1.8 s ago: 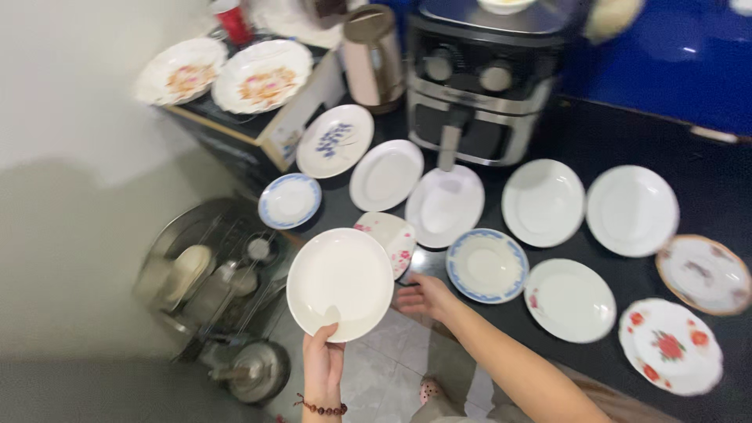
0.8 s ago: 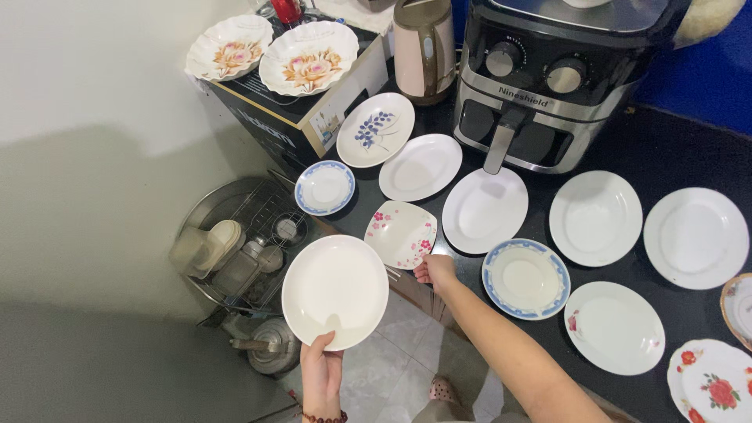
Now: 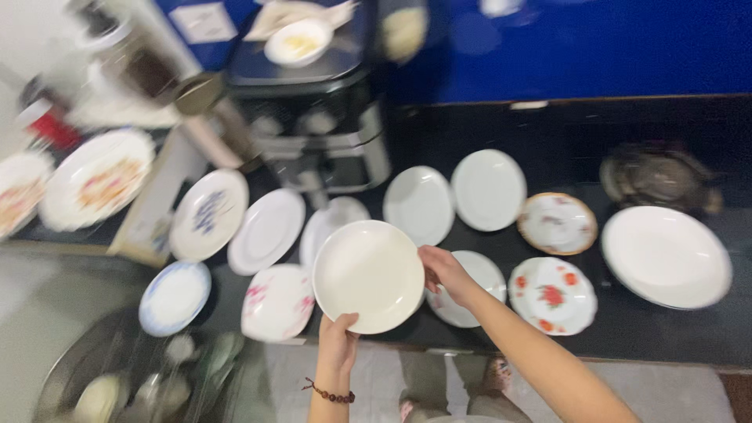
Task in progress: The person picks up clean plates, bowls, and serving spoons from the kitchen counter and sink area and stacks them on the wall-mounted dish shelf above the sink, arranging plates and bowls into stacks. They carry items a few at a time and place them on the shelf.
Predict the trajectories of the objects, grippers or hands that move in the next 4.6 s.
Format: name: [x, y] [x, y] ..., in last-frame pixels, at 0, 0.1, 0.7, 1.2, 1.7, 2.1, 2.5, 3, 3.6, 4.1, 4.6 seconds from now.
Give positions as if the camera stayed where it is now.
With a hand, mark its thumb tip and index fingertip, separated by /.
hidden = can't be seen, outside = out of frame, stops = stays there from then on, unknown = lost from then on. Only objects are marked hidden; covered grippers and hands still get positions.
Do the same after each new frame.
cream-white deep plate: [368, 276] [414, 265] [567, 162] [546, 159] [533, 159] [535, 157] [538, 154] [549, 155] [549, 155] hidden hidden
left hand: [354, 315]/[348, 290] [392, 302]/[389, 277] [515, 231]/[499, 206] [501, 231]/[494, 210] [499, 232]/[493, 212] [499, 232]/[491, 211] [498, 232]/[491, 211] [537, 220]/[533, 205] outside outside outside
right hand: [420, 253]/[411, 260] [458, 259]/[450, 255] [584, 194]/[576, 193] [559, 185]/[556, 183] [546, 184]/[545, 181] [547, 182]/[543, 180] [547, 175]/[542, 187] [626, 189]/[601, 203] outside outside unknown

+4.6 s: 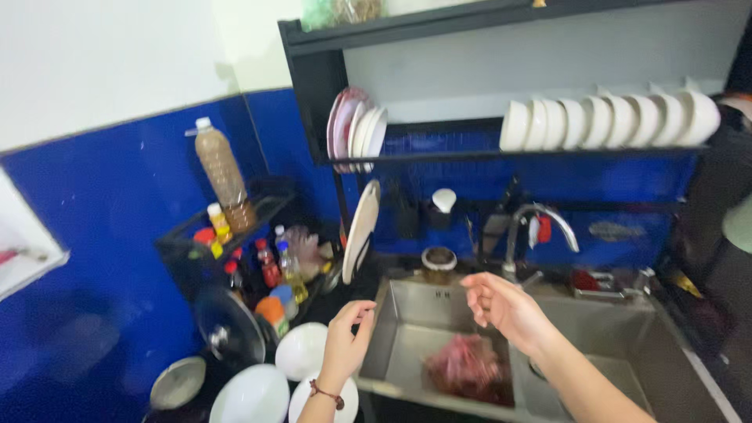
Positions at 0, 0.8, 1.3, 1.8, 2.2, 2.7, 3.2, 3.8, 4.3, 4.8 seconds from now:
cream-white deep plate: [375, 137] [375, 137] [380, 133] [402, 126] [436, 111] [456, 112] [467, 104] [455, 133] [415, 220] [354, 314]
cream-white deep plate: [364, 136] [364, 136] [364, 136] [371, 122] [372, 117] [383, 118] [389, 103] [336, 190] [295, 323] outside
left hand: [370, 311]/[372, 304] [361, 193]/[361, 183] [363, 139]/[364, 127] [366, 131]/[358, 121] [369, 110]/[365, 112] [383, 107]/[380, 104] [372, 94]/[371, 89] [303, 188]/[297, 185] [261, 334]/[249, 331] outside
right hand: [491, 275]/[468, 286] [372, 130]/[377, 134] [375, 129]/[370, 136] [410, 108]/[403, 114] [455, 91]/[444, 98] [482, 96]/[468, 102] [500, 97]/[485, 94] [502, 136]/[482, 127] [474, 210]/[453, 216] [405, 284]/[396, 298]

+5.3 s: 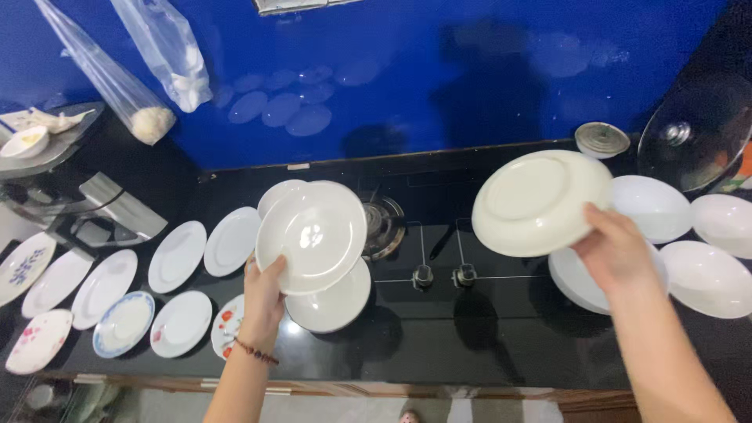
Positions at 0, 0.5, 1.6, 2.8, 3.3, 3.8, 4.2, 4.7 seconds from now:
cream-white deep plate: [543, 202] [447, 189] [441, 194] stops
cream-white deep plate: [311, 236] [331, 270] [353, 242] [440, 257] stops
left hand: [282, 259]/[278, 245] [302, 285]/[303, 278] [327, 256]/[329, 252] [412, 268]/[416, 265] [419, 267]/[423, 265] stops
right hand: [592, 208]/[575, 201] [445, 219]/[448, 217] [452, 226]/[449, 217] [474, 255]/[471, 253] [482, 254]/[477, 256] [480, 253]/[476, 252] [477, 255]/[477, 254] [478, 264]/[478, 261]

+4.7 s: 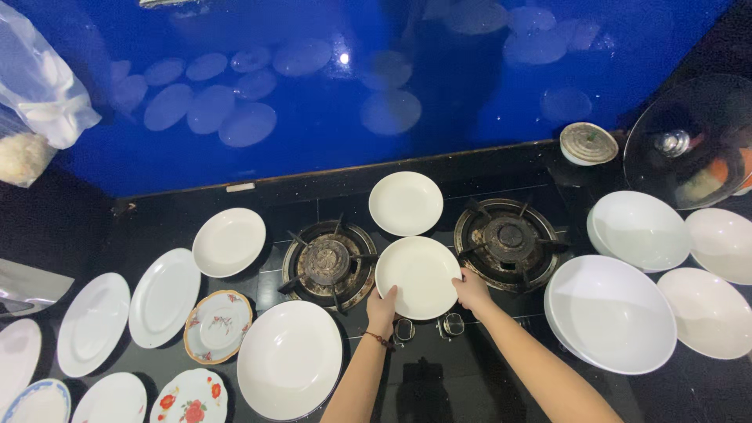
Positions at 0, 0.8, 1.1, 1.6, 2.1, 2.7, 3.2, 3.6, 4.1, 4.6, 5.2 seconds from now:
cream-white deep plate: [418, 277] [419, 274] [423, 273] [446, 279] stops
left hand: [395, 286]/[391, 283] [399, 289]/[386, 293] [405, 294]/[392, 297] [488, 336]/[487, 315] outside outside outside outside unknown
right hand: [453, 281]/[453, 275] [459, 281]/[463, 276] [470, 288]/[473, 283] [531, 327]/[521, 313] outside unknown

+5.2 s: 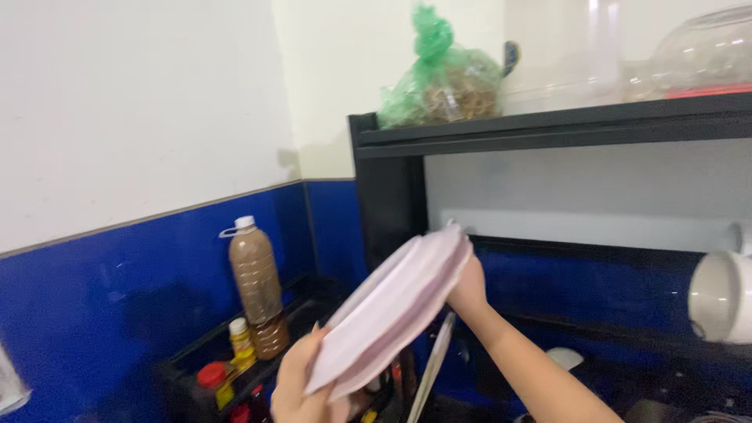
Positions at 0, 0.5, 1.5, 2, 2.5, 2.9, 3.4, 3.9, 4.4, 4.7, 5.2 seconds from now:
pink rose-patterned plate: [395, 315] outside hidden hidden hidden hidden hidden hidden hidden hidden hidden
pink rose-patterned plate: [374, 297] outside outside outside outside outside outside outside outside outside outside
left hand: [333, 375]/[322, 332] outside unknown
right hand: [436, 257]/[437, 240] [440, 401]/[415, 406] outside outside outside outside outside outside outside outside outside

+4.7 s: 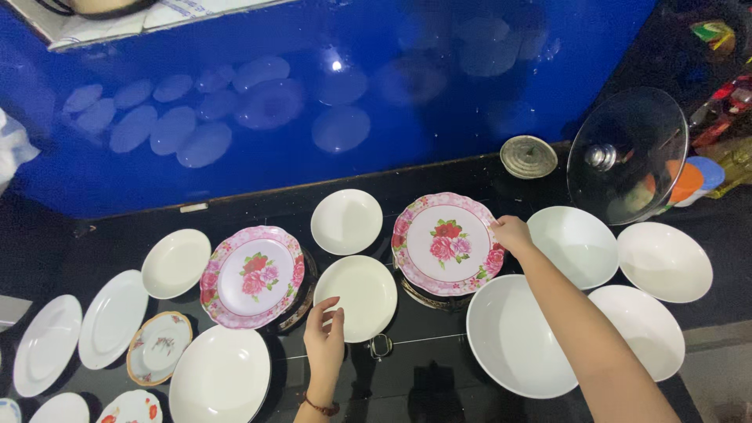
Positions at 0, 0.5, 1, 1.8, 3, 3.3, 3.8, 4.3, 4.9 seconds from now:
white flat wide-rimmed plate: hidden hidden hidden hidden hidden outside [487, 389] outside [338, 411]
left hand: [340, 311]/[337, 300] [357, 313]/[357, 301] [474, 341]/[480, 337] outside unknown
right hand: [489, 224]/[493, 227] [509, 232]/[519, 223] [729, 371]/[731, 356] unknown

